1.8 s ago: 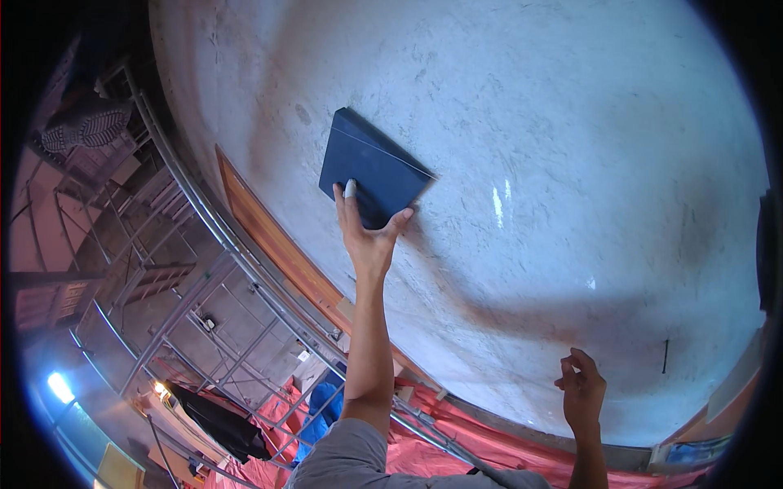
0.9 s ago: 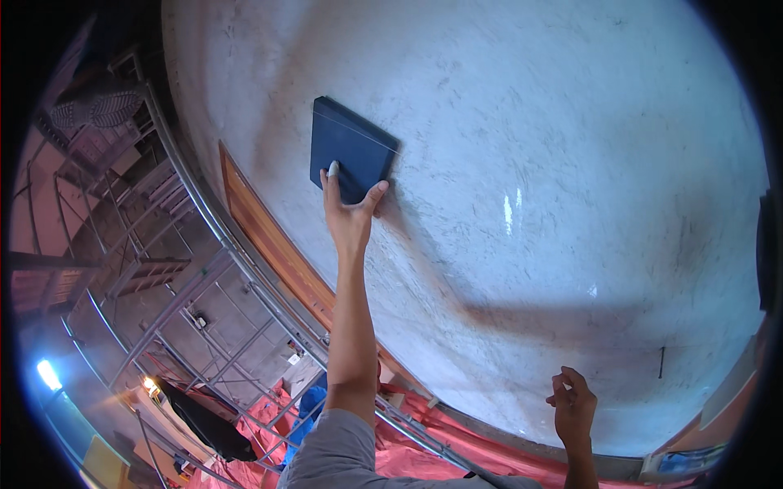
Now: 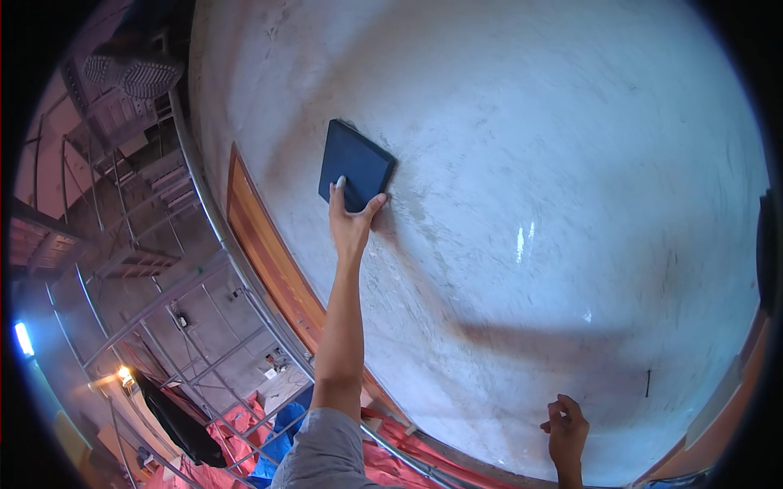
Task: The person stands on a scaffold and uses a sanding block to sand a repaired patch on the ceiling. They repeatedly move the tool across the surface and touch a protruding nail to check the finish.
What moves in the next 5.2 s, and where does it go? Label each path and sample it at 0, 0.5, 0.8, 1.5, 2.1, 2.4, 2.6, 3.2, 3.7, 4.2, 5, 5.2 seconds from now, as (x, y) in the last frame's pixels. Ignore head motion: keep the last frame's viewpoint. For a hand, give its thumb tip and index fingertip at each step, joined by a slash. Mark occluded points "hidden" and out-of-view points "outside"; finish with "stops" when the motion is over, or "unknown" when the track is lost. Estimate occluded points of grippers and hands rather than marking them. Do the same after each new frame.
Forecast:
dark blue square sanding block: (355, 166) (339, 128) (325, 121) (319, 121) (318, 120) (317, 120) (319, 119) (322, 139) (330, 160) (326, 160) (335, 216) (340, 232)
left hand: (384, 196)/(343, 182) (365, 150)/(327, 143) (351, 122)/(316, 126) (345, 129)/(313, 129) (345, 136)/(315, 128) (344, 139)/(315, 131) (345, 138)/(318, 131) (348, 152)/(320, 147) (356, 175)/(328, 170) (353, 174)/(325, 169) (362, 234)/(336, 227) (369, 252)/(343, 243)
right hand: (554, 408)/(559, 399) (549, 413)/(554, 404) (546, 414)/(552, 405) (539, 419)/(544, 409) (530, 421)/(536, 412) (529, 422)/(534, 413) (529, 420)/(534, 411) (536, 420)/(539, 411) (532, 423)/(536, 414) (534, 425)/(538, 416) (530, 436)/(536, 427) (519, 442)/(525, 433)

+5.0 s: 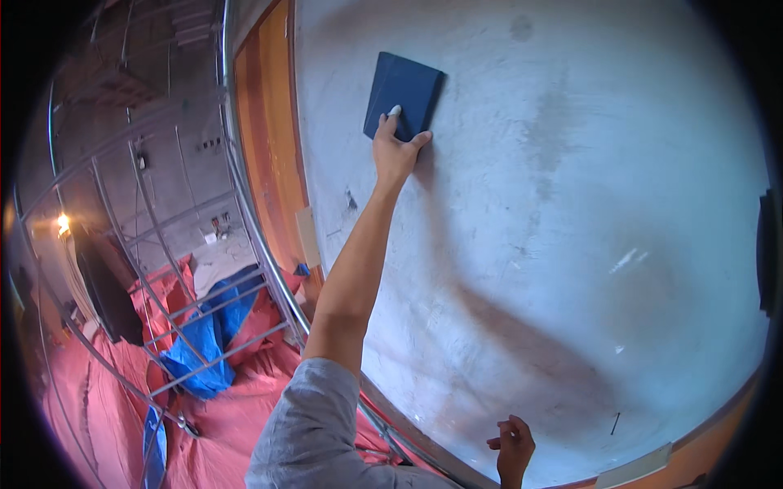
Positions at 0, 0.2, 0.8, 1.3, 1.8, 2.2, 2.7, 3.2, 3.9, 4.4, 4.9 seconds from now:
dark blue square sanding block: (404, 99) (397, 119) (383, 138) (417, 93) (475, 28) (477, 30) (479, 31) (481, 34) (479, 38) (481, 43) (482, 55)
left hand: (428, 135)/(395, 111) (422, 159)/(392, 133) (408, 175)/(380, 153) (431, 141)/(411, 110) (487, 81)/(468, 45) unknown
right hand: (504, 427)/(509, 419) (489, 429)/(494, 420) (488, 429)/(494, 422) (470, 427)/(479, 421) (473, 435)/(485, 427) (478, 435)/(489, 428) (480, 430)/(489, 425) (483, 432)/(492, 426) (481, 435)/(488, 427) (489, 440)/(492, 434) (488, 441)/(488, 436)

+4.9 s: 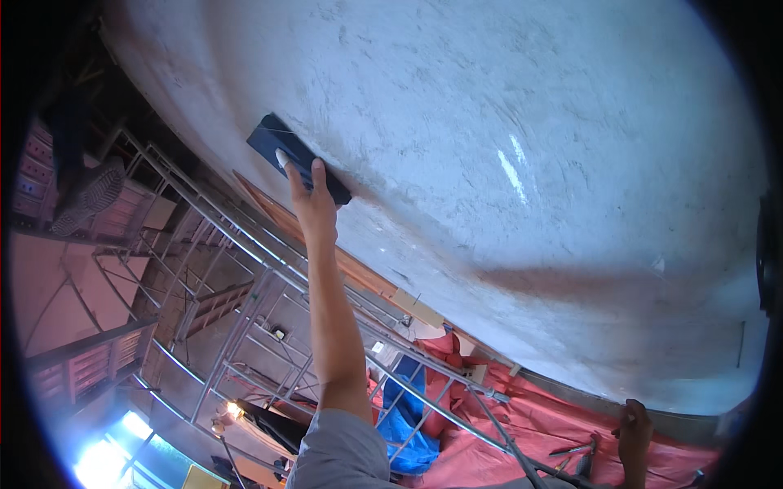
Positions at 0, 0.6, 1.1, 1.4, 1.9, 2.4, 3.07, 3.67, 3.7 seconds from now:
dark blue square sanding block: (295, 159) (295, 157) (294, 154) (308, 158) (304, 157) (316, 167) (320, 159) (310, 174) (311, 174)
left hand: (322, 163)/(289, 158) (344, 204)/(292, 159) (348, 195)/(292, 155) (365, 201)/(299, 157) (363, 198)/(298, 157) (374, 211)/(308, 167) (372, 207)/(320, 168) (349, 200)/(310, 173) (347, 200)/(309, 173)
right hand: (626, 413)/(627, 405) (623, 414)/(625, 407) (621, 412)/(624, 405) (619, 412)/(623, 404) (614, 412)/(616, 403) (618, 405)/(621, 397) (616, 413)/(620, 405) (671, 393)/(664, 388) (686, 389)/(678, 384)

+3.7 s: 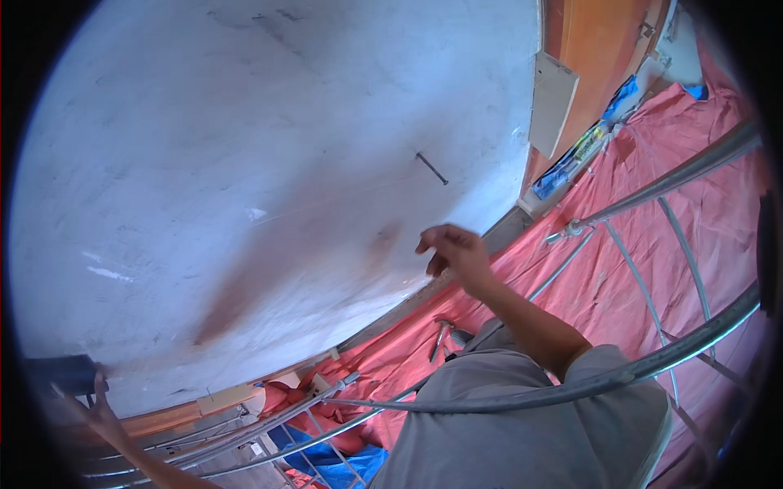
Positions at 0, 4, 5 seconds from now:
right hand: (432, 238)/(423, 241) (477, 152)/(475, 158) (471, 158)/(469, 161)

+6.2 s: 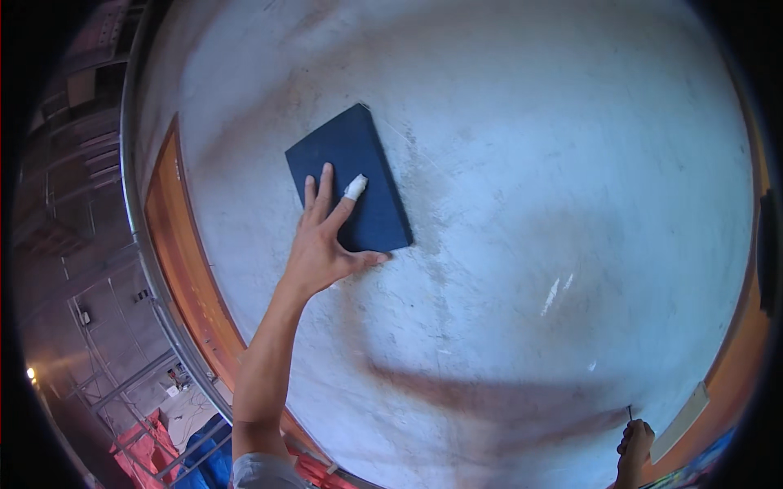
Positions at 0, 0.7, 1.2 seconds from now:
dark blue square sanding block: (351, 181) (353, 156) (357, 146)
left hand: (382, 263)/(359, 183) (393, 239)/(359, 156) (405, 188)/(343, 129)

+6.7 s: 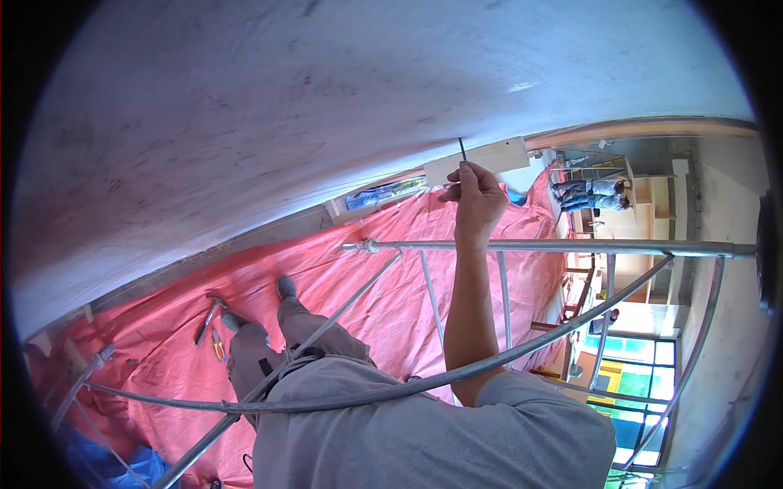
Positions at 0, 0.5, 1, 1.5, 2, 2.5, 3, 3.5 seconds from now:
right hand: (466, 168)/(460, 165) (467, 172)/(462, 170) (449, 172)/(438, 176) (438, 149)/(428, 148) (443, 154)/(435, 150) stops

